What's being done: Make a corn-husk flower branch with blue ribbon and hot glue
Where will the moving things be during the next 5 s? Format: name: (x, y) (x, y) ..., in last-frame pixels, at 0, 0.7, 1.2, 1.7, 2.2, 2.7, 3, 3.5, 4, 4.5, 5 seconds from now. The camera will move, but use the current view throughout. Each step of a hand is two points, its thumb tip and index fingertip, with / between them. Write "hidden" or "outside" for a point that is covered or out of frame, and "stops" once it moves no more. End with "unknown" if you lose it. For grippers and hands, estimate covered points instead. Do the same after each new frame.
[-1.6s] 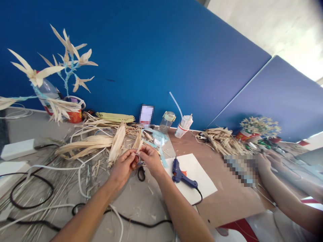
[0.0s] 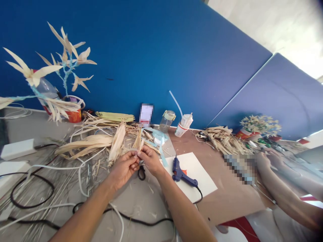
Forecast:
thin corn-husk strip: (137, 153) (138, 150) (138, 150) (139, 152) (138, 153) (137, 149) (137, 148) (133, 147) stops
left hand: (141, 157)/(139, 155) (139, 154)/(136, 155) (137, 151)/(134, 154) (141, 154)/(140, 156) (139, 153)/(140, 155) (136, 151)/(134, 155) (133, 149)/(130, 152) (128, 147)/(126, 149) (128, 147)/(126, 147) (129, 147)/(127, 148) (127, 146)/(124, 147)
right hand: (137, 152)/(138, 154) (137, 153)/(135, 149) (143, 149)/(143, 147) (138, 151)/(140, 153) (139, 151)/(140, 153) (139, 152)/(139, 146) (145, 148)/(143, 145) (146, 148)/(141, 147) (143, 153)/(138, 152) (136, 160)/(133, 154) (150, 146)/(149, 142)

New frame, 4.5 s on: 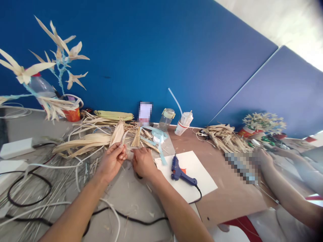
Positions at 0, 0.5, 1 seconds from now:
right hand: (134, 159)/(131, 153) (148, 144)/(147, 140) (147, 145)/(144, 141)

